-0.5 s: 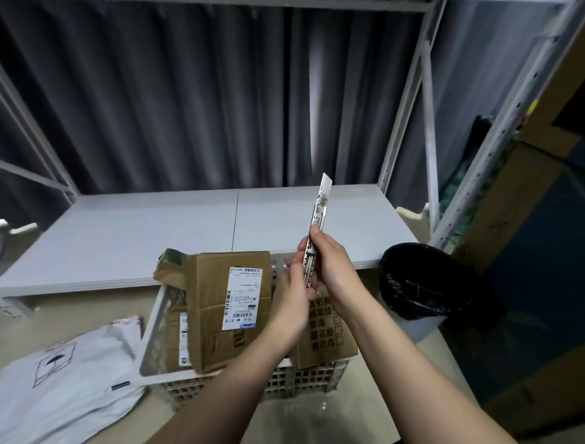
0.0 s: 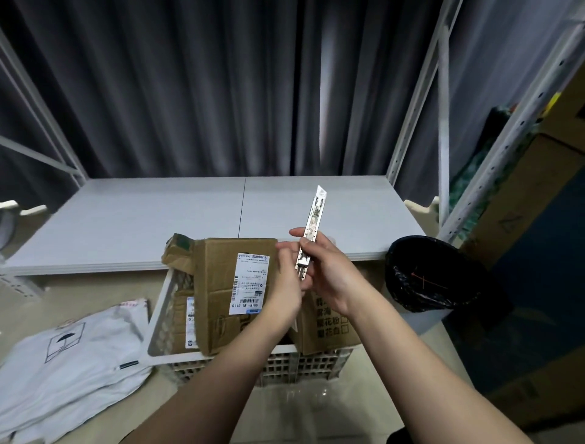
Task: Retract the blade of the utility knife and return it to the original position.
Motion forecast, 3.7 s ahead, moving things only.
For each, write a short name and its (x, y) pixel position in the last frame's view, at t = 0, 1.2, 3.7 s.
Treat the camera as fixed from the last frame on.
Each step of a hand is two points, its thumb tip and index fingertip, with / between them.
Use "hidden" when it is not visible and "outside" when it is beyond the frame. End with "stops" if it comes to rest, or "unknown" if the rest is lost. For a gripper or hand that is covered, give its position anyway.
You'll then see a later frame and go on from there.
silver metal utility knife: (310, 234) (321, 224) (350, 236)
left hand: (289, 242)/(310, 264) (307, 254)/(321, 257) unknown
right hand: (300, 239)/(290, 233) (297, 245)/(291, 240) (350, 251)/(347, 247)

